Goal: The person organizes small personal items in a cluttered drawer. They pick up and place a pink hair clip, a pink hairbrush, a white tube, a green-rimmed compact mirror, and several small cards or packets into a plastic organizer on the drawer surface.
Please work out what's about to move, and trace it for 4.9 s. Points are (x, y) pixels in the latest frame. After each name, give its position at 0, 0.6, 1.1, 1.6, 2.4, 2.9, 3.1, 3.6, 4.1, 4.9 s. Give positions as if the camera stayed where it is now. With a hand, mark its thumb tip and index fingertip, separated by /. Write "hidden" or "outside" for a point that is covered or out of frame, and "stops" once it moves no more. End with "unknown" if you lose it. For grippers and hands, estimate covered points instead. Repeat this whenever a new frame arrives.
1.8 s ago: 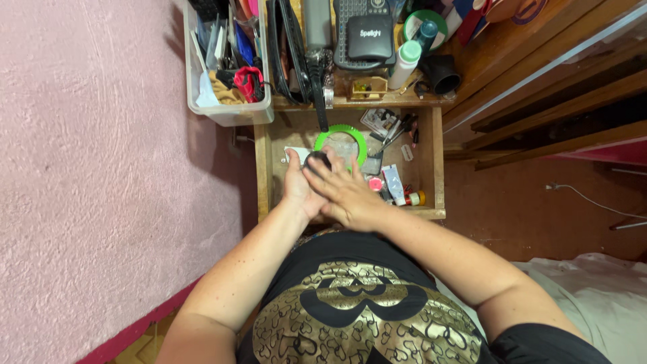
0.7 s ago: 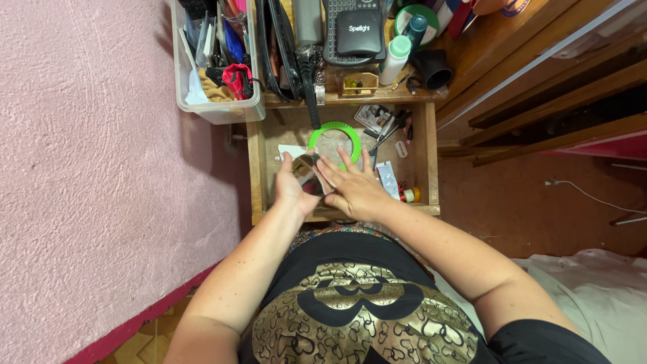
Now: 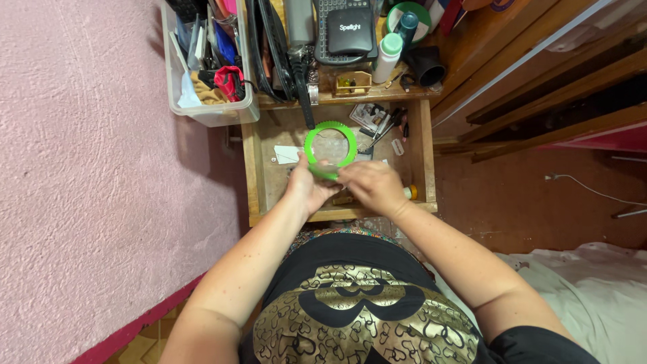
green ridged mirror frame: (330, 147) (330, 145) (350, 172) (309, 168) (332, 163) (323, 150) (330, 151) (327, 152) (329, 153) (337, 152)
round mirror disc with white back: (328, 173) (400, 159) (378, 159) (372, 174) (381, 157) (384, 157) (371, 159) (369, 156) (353, 154) (340, 152)
small dark gray sheet: hidden (430, 172) hidden hidden hidden (421, 159) (404, 160) hidden hidden (387, 164)
left hand: (300, 156)/(328, 161) (339, 172)/(334, 161) (354, 194)/(350, 189) (328, 187)/(319, 178) (344, 192)/(339, 183) (348, 179)/(339, 168) (357, 186)/(346, 170) (340, 172)/(327, 132) (299, 144)/(309, 135) (326, 160)/(315, 140)
right hand: (348, 182)/(342, 173) (413, 165)/(412, 164) (397, 150)/(381, 144) (387, 159)/(383, 163) (402, 151)/(391, 152) (401, 152)/(396, 157) (388, 151)/(383, 155) (389, 147)/(377, 147) (376, 156)/(367, 137) (372, 161)/(366, 154)

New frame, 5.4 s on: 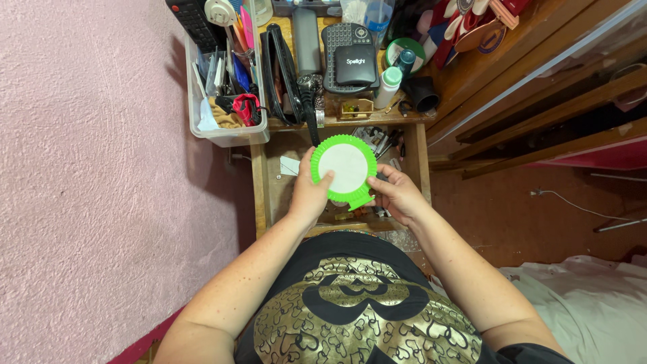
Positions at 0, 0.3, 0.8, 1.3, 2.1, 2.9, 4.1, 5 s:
green ridged mirror frame: (344, 169) (341, 170) (345, 158) (345, 157) (352, 183) (354, 187) (355, 191) (354, 182)
round mirror disc with white back: (343, 168) (340, 169) (345, 157) (344, 155) (352, 184) (354, 187) (355, 191) (354, 183)
left hand: (331, 173)/(315, 149) (329, 172)/(308, 148) (338, 180)/(331, 166) (341, 180)/(332, 166) (348, 181)/(349, 170) (325, 182)/(328, 175) (340, 197)/(344, 188) (338, 181)/(331, 154)
right hand: (370, 178)/(365, 170) (367, 179)/(362, 174) (364, 181)/(361, 172) (369, 176)/(365, 166) (364, 181)/(366, 174) (368, 183)/(370, 182) (361, 189)/(364, 180) (357, 191)/(357, 183)

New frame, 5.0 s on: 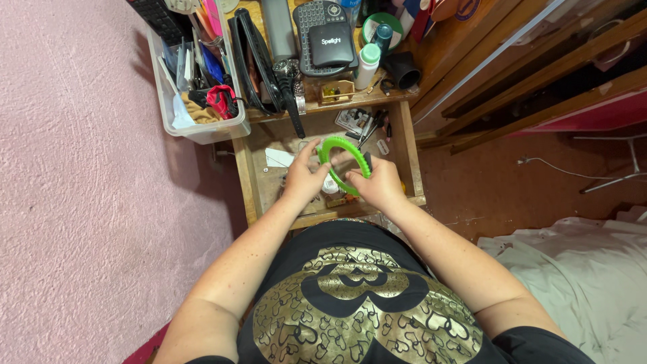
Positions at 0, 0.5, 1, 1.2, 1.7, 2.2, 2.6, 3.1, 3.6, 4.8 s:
green ridged mirror frame: (344, 166) (342, 168) (343, 168) (341, 167) (342, 165) (343, 165) (348, 156) (344, 143) (346, 144) (347, 151)
round mirror disc with white back: (344, 167) (341, 169) (342, 169) (340, 168) (342, 166) (343, 166) (348, 156) (344, 144) (346, 144) (347, 150)
small dark gray sheet: (368, 162) (362, 166) (362, 161) (359, 164) (358, 163) (361, 160) (379, 147) (381, 155) (381, 153) (390, 151)
left hand: (328, 166)/(318, 139) (325, 166)/(320, 151) (327, 166)/(321, 151) (325, 165)/(321, 151) (326, 161)/(320, 146) (327, 159)/(323, 141) (328, 156)/(323, 143) (325, 150)/(319, 135) (332, 151)/(322, 138) (325, 161)/(326, 160)
right hand: (348, 174)/(347, 166) (348, 177)/(348, 168) (346, 175)/(340, 160) (349, 174)/(347, 165) (350, 174)/(352, 168) (352, 172)/(348, 160) (351, 159)/(358, 155) (355, 166)/(358, 164) (354, 162)/(360, 156) (368, 156)/(368, 147)

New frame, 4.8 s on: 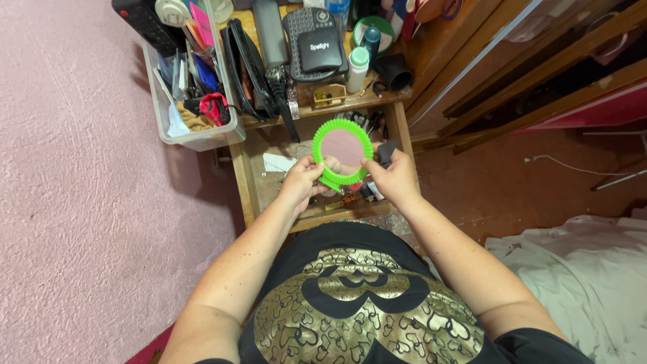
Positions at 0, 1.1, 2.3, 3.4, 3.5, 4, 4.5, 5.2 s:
green ridged mirror frame: (343, 153) (338, 165) (313, 139) (322, 28) stops
round mirror disc with white back: (343, 152) (338, 165) (313, 139) (321, 28) stops
small dark gray sheet: (385, 153) (375, 154) (356, 157) (357, 102) (340, 146) (307, 187) (286, 192) (282, 204)
white card with photos: (346, 118) (346, 118) (346, 118) (346, 118) (346, 118) (346, 118) (337, 118) (311, 165)
left hand: (322, 163)/(324, 162) (312, 145)/(316, 142) (297, 157)/(299, 157) (293, 157)/(297, 147) (309, 163)/(312, 156) (304, 178)/(303, 174) (280, 188)/(280, 185) (306, 170)/(299, 168)
right hand: (363, 158)/(363, 149) (358, 156)/(362, 154) (330, 164)/(333, 156) (360, 109)/(340, 75) (354, 154)/(330, 127) (349, 135)/(357, 118) (342, 134)/(350, 109) (335, 158)/(328, 141)

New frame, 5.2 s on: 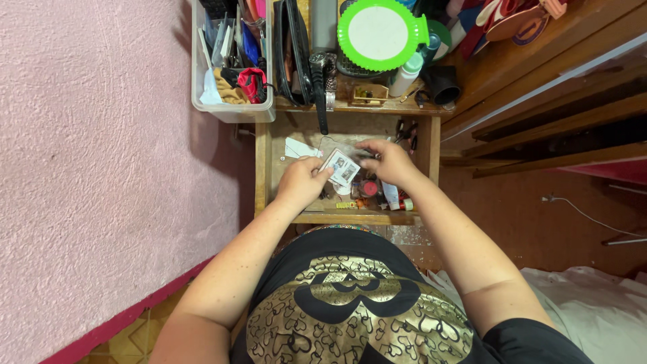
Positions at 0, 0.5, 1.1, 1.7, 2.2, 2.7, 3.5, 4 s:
small dark gray sheet: (299, 200) (295, 209) (293, 208) (315, 199) (325, 190) (337, 177) (345, 169) (332, 175)
pink illustrated card: hidden (327, 165) (321, 161) (332, 146) (334, 141) (340, 150) (344, 151) (330, 146)
white card with photos: (341, 168) (355, 155) (368, 169) stops
left hand: (332, 171)/(325, 168) (321, 173)/(317, 175) (312, 164)/(315, 168) (321, 153)/(328, 155) (321, 153)/(330, 155) (327, 152)/(340, 159) (331, 154)/(339, 146) (303, 137)/(341, 133)
right hand: (362, 165)/(358, 146) (370, 161)/(367, 154) (381, 171)/(382, 168) (334, 188)/(338, 182) (324, 201)/(324, 192) (333, 171)/(345, 160) (347, 162)/(351, 130) (326, 185)/(335, 159)

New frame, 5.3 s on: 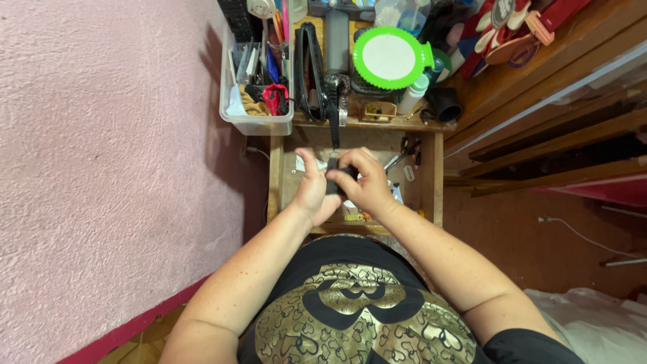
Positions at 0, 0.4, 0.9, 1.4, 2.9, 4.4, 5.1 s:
small dark gray sheet: (339, 176) (323, 166) (300, 60) (282, 30) (370, 134) (371, 181) (353, 183)
left hand: (298, 148)/(356, 157) (321, 146)/(325, 148) (256, 66)/(246, 57) (278, 82)/(273, 68) (306, 105)/(300, 89) (367, 176)/(362, 167) (355, 176)/(351, 168)
right hand: (331, 173)/(345, 166) (346, 149)/(342, 147) (310, 50)/(314, 42) (277, 34)/(277, 24) (356, 144)/(356, 140) (388, 186)/(379, 194) (411, 174)/(406, 170)

